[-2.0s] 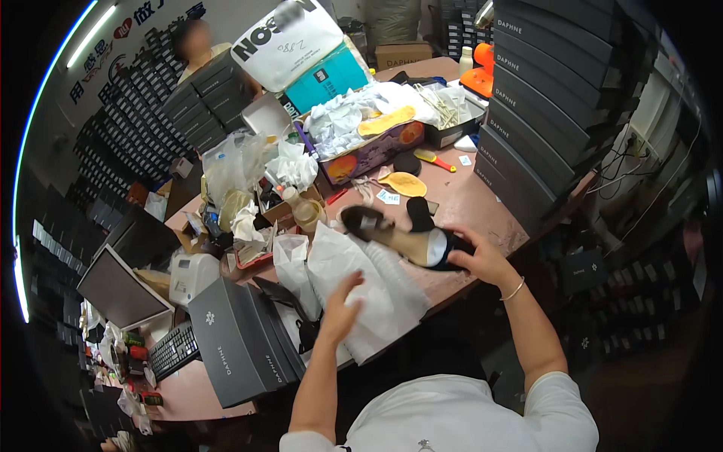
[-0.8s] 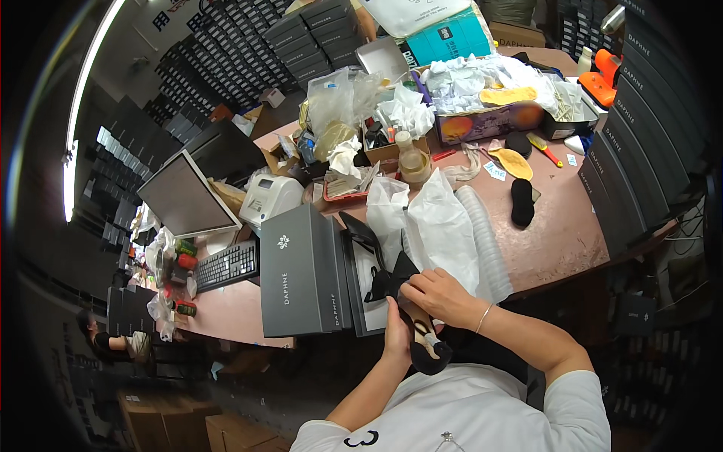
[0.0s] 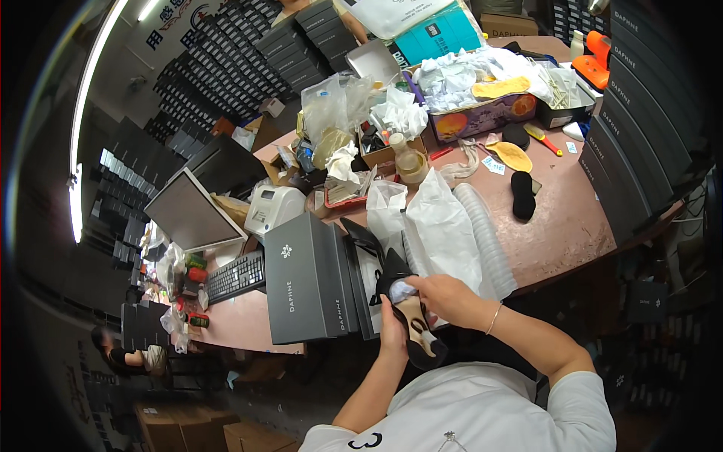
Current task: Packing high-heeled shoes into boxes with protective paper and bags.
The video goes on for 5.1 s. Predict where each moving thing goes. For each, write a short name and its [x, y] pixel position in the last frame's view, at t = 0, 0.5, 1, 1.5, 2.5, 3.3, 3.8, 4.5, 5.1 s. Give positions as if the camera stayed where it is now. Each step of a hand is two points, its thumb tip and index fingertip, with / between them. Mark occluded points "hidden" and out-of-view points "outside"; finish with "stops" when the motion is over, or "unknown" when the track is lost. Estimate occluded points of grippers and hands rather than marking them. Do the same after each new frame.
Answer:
black high-heeled shoe: [411, 314] [420, 316] [416, 314] [411, 305] [401, 305] [421, 331] [412, 341] [411, 329] [420, 334]
white toe-shaped shoe insert: hidden hidden [409, 300] [416, 255] [418, 263] [418, 263] [414, 258] [393, 308] [393, 299]
crumpled white paper wad: [402, 290] [415, 278] [428, 266] [441, 253] stops
left hand: [382, 295]/[417, 290] [392, 296]/[422, 289] [386, 295]/[412, 286] [379, 289]/[412, 282] [365, 308]/[394, 288] [370, 294]/[395, 292] [373, 336]/[411, 321] [401, 316]/[409, 309] [396, 314]/[408, 305]
right hand: [423, 304]/[411, 286] [415, 305]/[406, 292] [414, 314]/[409, 293] [414, 284]/[414, 275] [368, 305]/[367, 300] [385, 340]/[396, 329] [433, 276]/[415, 262] [418, 314]/[413, 298] [399, 305]/[381, 286]

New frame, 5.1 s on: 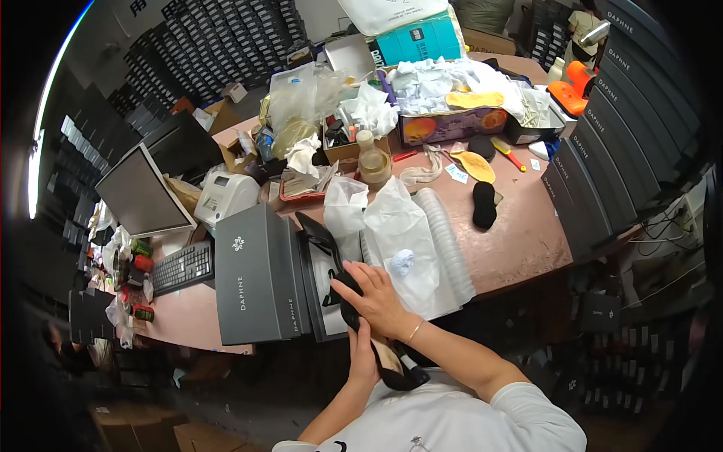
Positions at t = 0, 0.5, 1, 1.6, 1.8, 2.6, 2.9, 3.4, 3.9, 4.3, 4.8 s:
black high-heeled shoe: [378, 337] [364, 315] [401, 320] [408, 277] [412, 272] [407, 304] [409, 311] [408, 244] stops
black high-heeled shoe: [322, 246] [322, 246] [322, 246] [322, 246] [335, 245] [354, 324] [361, 326] [370, 263] [373, 218] [379, 278] [358, 317]
black oblong sponge: [483, 205] [483, 205] [483, 205] [483, 205] [483, 205] [483, 205] [483, 205] [487, 198] [475, 138] [391, 232] [376, 285]
white toe-shaped shoe insert: [355, 299] [356, 291] [394, 291] hidden hidden hidden hidden hidden hidden hidden hidden
crumpled white paper wad: [401, 263] [382, 294] [394, 297] hidden hidden hidden hidden hidden hidden hidden hidden
left hand: [357, 316]/[369, 307] [336, 296]/[371, 292] [381, 306]/[417, 314] [345, 290]/[337, 270] [345, 285]/[345, 258] [360, 322]/[371, 308] [361, 319]/[373, 309] [357, 267]/[367, 272] [381, 253]/[385, 249] [389, 291]/[394, 282] [321, 280]/[359, 283]
right hand: [361, 306]/[344, 286] [385, 304]/[386, 276] [394, 304]/[396, 248] [414, 264]/[406, 238] [427, 284]/[415, 276] [418, 302]/[407, 308] [421, 295]/[399, 302] [478, 204]/[491, 189] [484, 153]/[479, 134] [410, 254]/[396, 233] [388, 300]/[377, 275]

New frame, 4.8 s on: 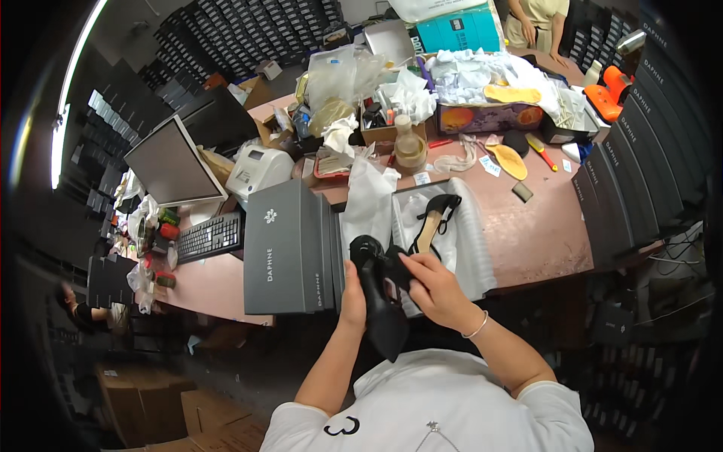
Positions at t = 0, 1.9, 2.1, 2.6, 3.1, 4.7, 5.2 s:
black high-heeled shoe: [430, 232] [410, 251] [398, 260] [416, 275] [467, 249] [431, 300] [430, 293]
black high-heeled shoe: [378, 296] [373, 246] stops
white translucent shoe bag: [368, 198] [368, 198] [368, 198] [368, 198] [368, 198] [408, 223] [418, 229]
black oblong sponge: [398, 267] [461, 246] [444, 224] [440, 219] [475, 150] stops
left hand: [345, 259]/[381, 265] [413, 285]/[398, 260] [401, 290]/[384, 267] [414, 302]/[402, 277] [409, 240]/[392, 193] [404, 269]/[408, 257] [375, 266]/[379, 256]
right hand: [409, 283]/[399, 257] [483, 275]/[473, 251] [458, 246]/[449, 229] [461, 231]/[448, 216] [479, 299]/[451, 282] [453, 328]/[423, 287] [459, 326]/[431, 281]

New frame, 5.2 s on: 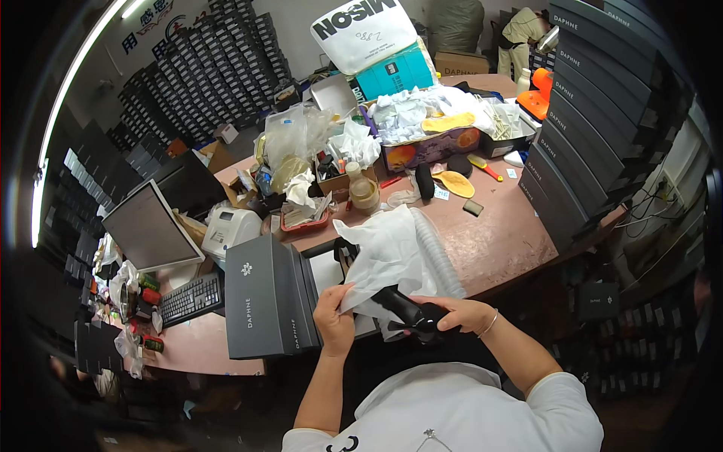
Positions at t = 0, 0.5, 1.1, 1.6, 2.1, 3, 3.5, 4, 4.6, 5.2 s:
black high-heeled shoe: [403, 308] [408, 281] [491, 209] [498, 229] stops
black high-heeled shoe: [345, 255] [345, 255] [345, 255] [345, 255] [345, 255] [379, 217] [461, 276] [409, 305] [385, 277] [396, 283]
white translucent shoe bag: [381, 255] [401, 273] [493, 227] [499, 230] stops
white translucent shoe bag: [424, 282] [424, 282] [424, 282] [420, 251] [379, 319] [337, 315] [331, 248] [363, 243] [372, 258] [399, 288]
left hand: [350, 294]/[352, 285] [425, 349]/[439, 332] [446, 287]/[443, 256] [414, 289]/[420, 277] [383, 318]/[376, 296] [313, 304]/[321, 291] [358, 250]/[355, 234] [364, 249]/[361, 242] [391, 314]/[402, 295] [324, 273]/[335, 265]
right hand: [435, 330]/[403, 299] [405, 303]/[392, 285] [480, 238]/[488, 213] [475, 302]/[472, 286] [396, 301]/[385, 293] [406, 249]/[384, 220] [498, 290]/[444, 278] [442, 331]/[410, 323] [386, 321]/[379, 305] [398, 315]/[388, 283]

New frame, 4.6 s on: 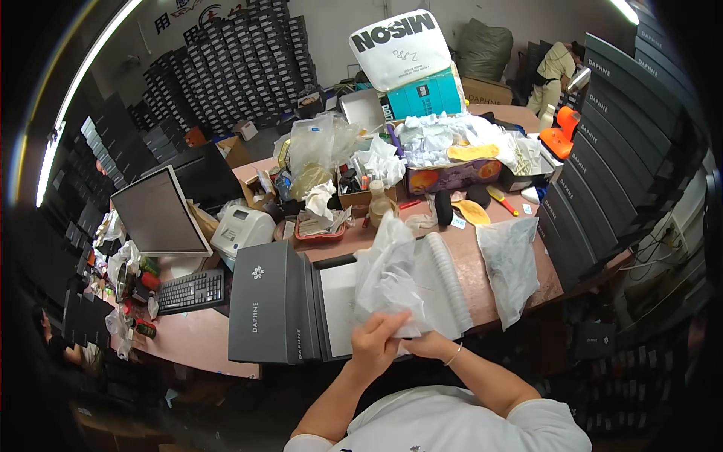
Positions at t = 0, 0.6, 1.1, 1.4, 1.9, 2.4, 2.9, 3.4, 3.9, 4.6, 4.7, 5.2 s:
black high-heeled shoe: [509, 262] [509, 262] [509, 262] [509, 262] [509, 262] [509, 262] [509, 262] [503, 259] [484, 243] [408, 313] [409, 301] [408, 282]
black high-heeled shoe: [398, 296] [414, 305] [426, 261] [426, 281] [303, 263] [435, 278] [415, 314] [415, 314] hidden hidden hidden hidden
white translucent shoe bag: [509, 264] [509, 264] [509, 264] [509, 264] [509, 264] [509, 264] [509, 264] [502, 259] [483, 243] [407, 313] [408, 302] [405, 277]
white translucent shoe bag: [391, 277] [415, 310] [421, 272] [436, 302] [328, 273] [433, 278] [413, 313] [413, 313] hidden hidden hidden hidden
white ribbed foam sheet: [448, 280] [448, 280] [448, 280] [448, 280] [448, 280] [448, 280] [463, 264] [441, 285] [443, 269] stops
left hand: [403, 335]/[418, 318] [338, 286]/[348, 278] [403, 335]/[412, 330] [461, 374]/[465, 372] [313, 294]/[316, 284] [406, 364]/[410, 363] [405, 346]/[403, 342] [424, 316]/[414, 301] [414, 251]/[436, 262] [386, 282]/[391, 273] [380, 268]/[391, 265] [415, 299]/[407, 290]
right hand: [392, 339]/[387, 323] [411, 336]/[405, 304] [415, 308]/[423, 272] [419, 311]/[426, 271] [385, 338]/[376, 311] [436, 299]/[433, 292] [477, 296]/[479, 276] [521, 283]/[532, 268] [508, 214]/[497, 208] [416, 372]/[423, 314] [419, 356]/[428, 303] [418, 305]/[422, 280]

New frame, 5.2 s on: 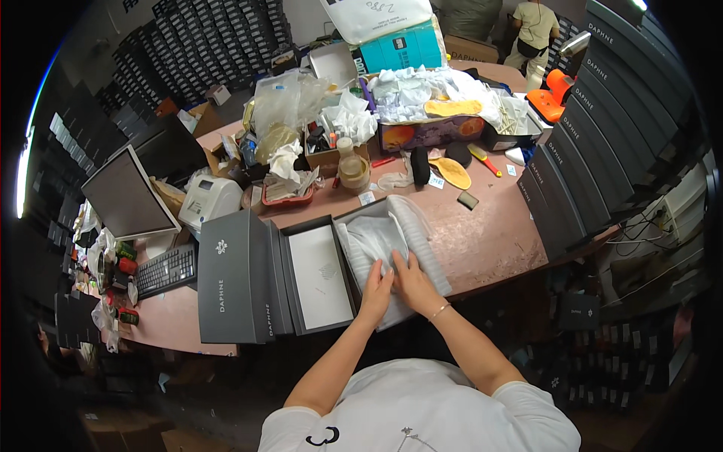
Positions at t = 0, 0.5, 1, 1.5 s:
gray shoebox lid: [317, 276] [316, 271] [280, 222] [291, 240]
white ribbed foam sheet: [415, 243] [415, 252] [356, 254] [383, 253]
left hand: [388, 268]/[381, 258] [355, 296]/[344, 287] [292, 300]/[287, 280] [299, 310]/[296, 293]
right hand: [391, 274]/[396, 247] [432, 266]/[431, 262] [368, 273]/[361, 238] [362, 276]/[355, 257]

